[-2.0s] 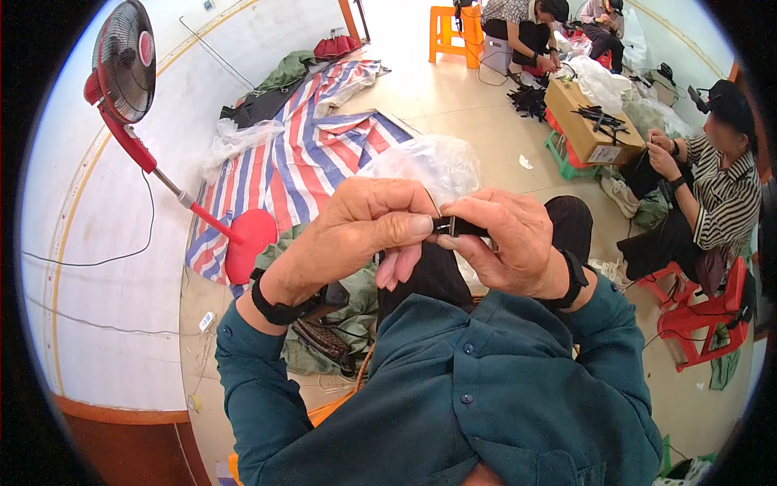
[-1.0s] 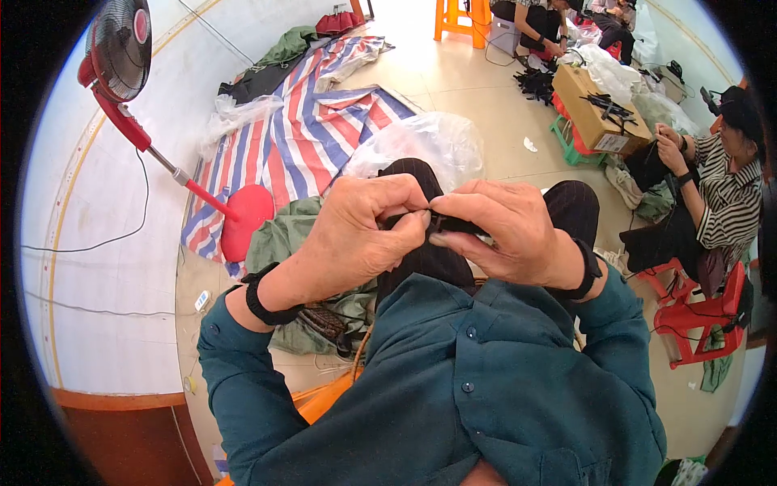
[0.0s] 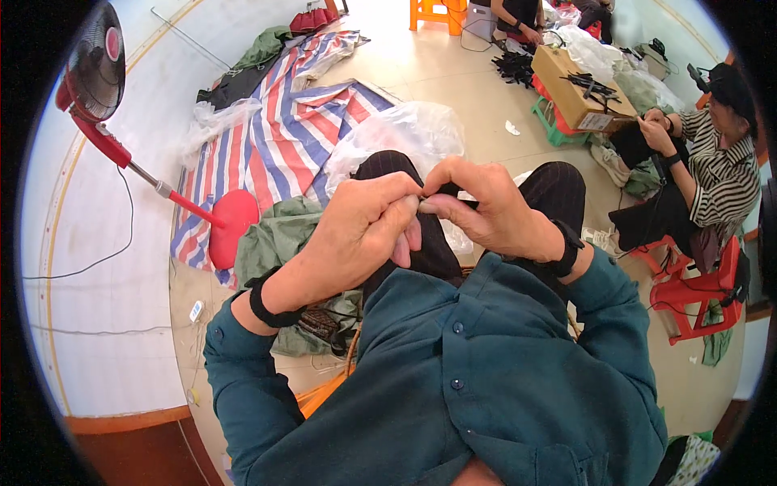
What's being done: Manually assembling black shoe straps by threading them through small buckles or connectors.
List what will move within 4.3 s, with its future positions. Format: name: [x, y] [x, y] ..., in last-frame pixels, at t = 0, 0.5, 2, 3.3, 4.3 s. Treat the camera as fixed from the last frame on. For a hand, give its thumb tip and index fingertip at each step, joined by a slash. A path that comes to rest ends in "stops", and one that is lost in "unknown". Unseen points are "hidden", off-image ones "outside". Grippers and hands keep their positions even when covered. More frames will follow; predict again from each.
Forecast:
black shoe strap with buckle: [424, 198] [449, 184] [463, 197] [462, 160] [482, 138]
left hand: [411, 200]/[421, 215] [425, 203]/[430, 173] [442, 196]/[450, 201] [455, 175]/[459, 175] [478, 151]/[477, 153]
right hand: [427, 209]/[435, 193] [455, 167]/[450, 169] [496, 161]/[478, 169] [483, 165]/[472, 162] [490, 164]/[492, 168]

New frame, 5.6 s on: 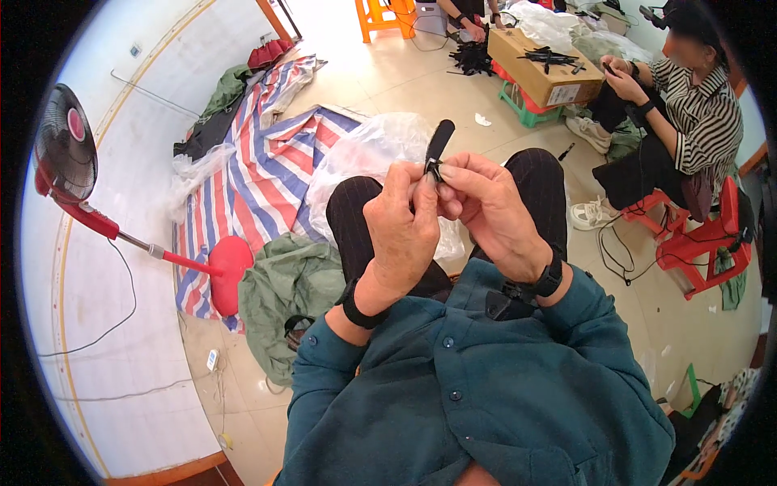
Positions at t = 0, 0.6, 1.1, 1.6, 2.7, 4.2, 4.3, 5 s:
black shoe strap with buckle: [433, 163] [423, 174] [413, 237] [410, 250] [409, 265] [469, 273] [466, 272] [457, 261]
left hand: [429, 177]/[424, 178] [429, 187]/[425, 187] [415, 244]/[415, 247] [410, 255]/[410, 260] [413, 278]/[403, 270] [469, 283]/[460, 276] [469, 280]/[459, 274] [454, 267]/[447, 268]
right hand: [449, 165]/[445, 175] [439, 171]/[425, 169] [422, 235]/[415, 234] [416, 249]/[413, 252] [416, 254]/[413, 263] [471, 250]/[470, 265] [471, 250]/[469, 265] [468, 242]/[470, 257]

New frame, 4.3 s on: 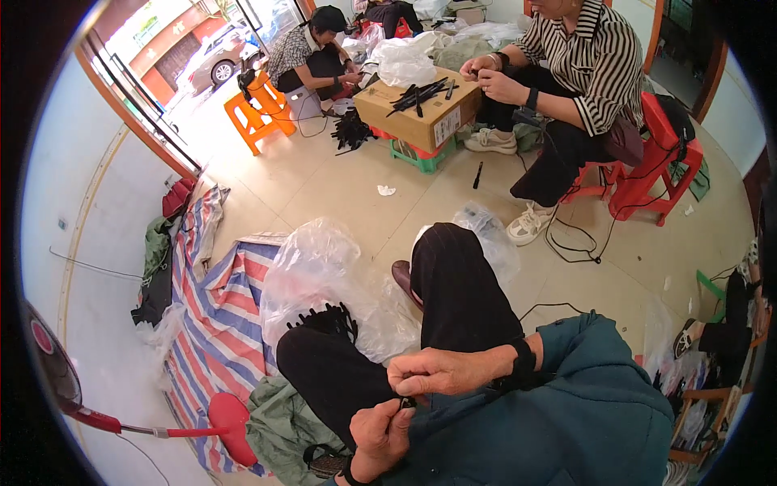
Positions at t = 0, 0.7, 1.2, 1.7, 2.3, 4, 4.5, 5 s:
black shoe strap with buckle: [407, 402] [394, 396] [377, 386] [368, 384] [370, 390] hidden hidden hidden
left hand: [415, 405]/[403, 404] [396, 399]/[393, 399] [373, 392]/[377, 395] [367, 391]/[374, 392] [368, 393]/[370, 401] [356, 352]/[367, 347] [307, 377]/[309, 371] [279, 360]/[273, 349]
right hand: [399, 388]/[408, 394] [392, 385]/[404, 388] [375, 368]/[382, 369] [373, 387]/[373, 382] [375, 388]/[378, 378] [406, 309]/[410, 315] [402, 306]/[402, 311] [495, 254]/[496, 260]

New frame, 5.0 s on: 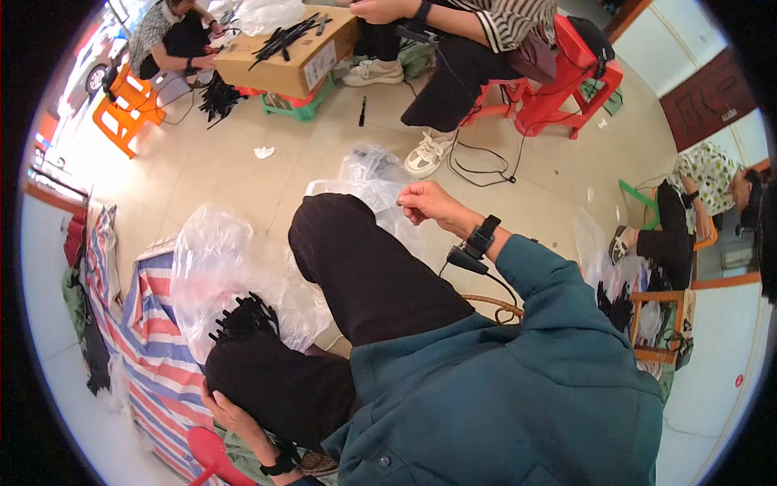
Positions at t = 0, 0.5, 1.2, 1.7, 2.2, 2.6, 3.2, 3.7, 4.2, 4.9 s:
translucent white plastic bag: [370, 190] [370, 190] [370, 190] [370, 190] [370, 190] [398, 196] [394, 187] stops
left hand: [214, 391]/[204, 381] [210, 376]/[193, 369] [218, 370]/[194, 363] [209, 335]/[191, 327] [211, 316]/[191, 307] [205, 342]/[205, 334] [213, 312]/[218, 298] [208, 291]/[215, 283] [210, 298]/[217, 292] [208, 289]/[212, 288]
right hand: [399, 200]/[401, 206] [431, 214]/[435, 219] [400, 239]/[404, 242] [391, 254]/[392, 256] [373, 264]/[375, 268] [414, 266]/[422, 272] [408, 206]/[410, 212] [395, 213]/[398, 218] [433, 168]/[433, 173] [432, 118]/[433, 106]

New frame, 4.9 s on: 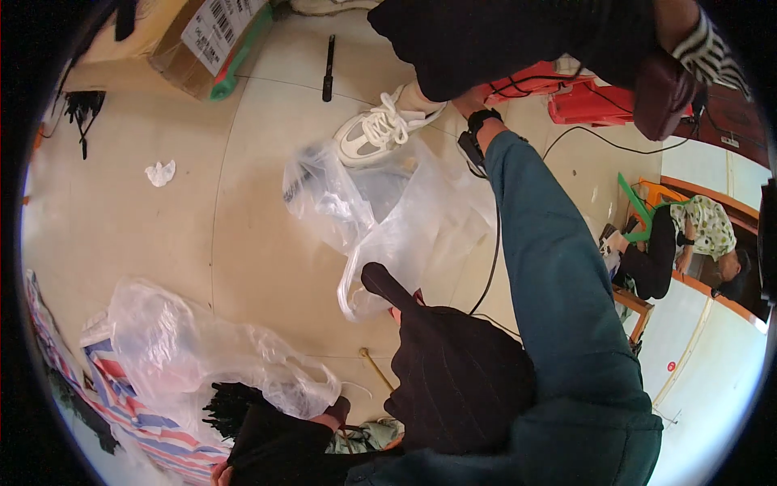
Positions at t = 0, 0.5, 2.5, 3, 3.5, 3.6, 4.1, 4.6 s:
small metal buckles: hidden hidden hidden hidden [464, 101] [464, 101] [462, 95] [455, 152]
left hand: outside/[230, 470] [233, 478]/[224, 457] unknown
right hand: [440, 77]/[445, 58] [432, 60]/[437, 42] [441, 99]/[443, 87] [451, 99]/[452, 97] [470, 100]/[471, 95] [464, 98]/[468, 92] [458, 96]/[463, 95] [452, 140]/[449, 144]

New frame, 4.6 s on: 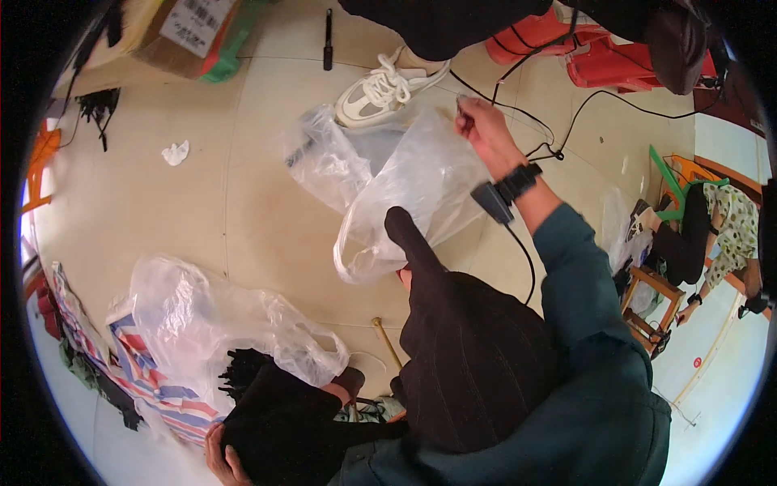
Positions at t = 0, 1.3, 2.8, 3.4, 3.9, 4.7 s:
small metal buckles: [460, 108] outside outside [369, 480] [369, 474] [313, 430]
left hand: [228, 448]/[222, 429] outside outside [452, 417]/[452, 413] [469, 376]/[468, 371] [495, 342]/[498, 339]
right hand: [459, 98]/[457, 103] outside outside [355, 458]/[359, 454] [355, 456]/[360, 453] [285, 421]/[286, 417]

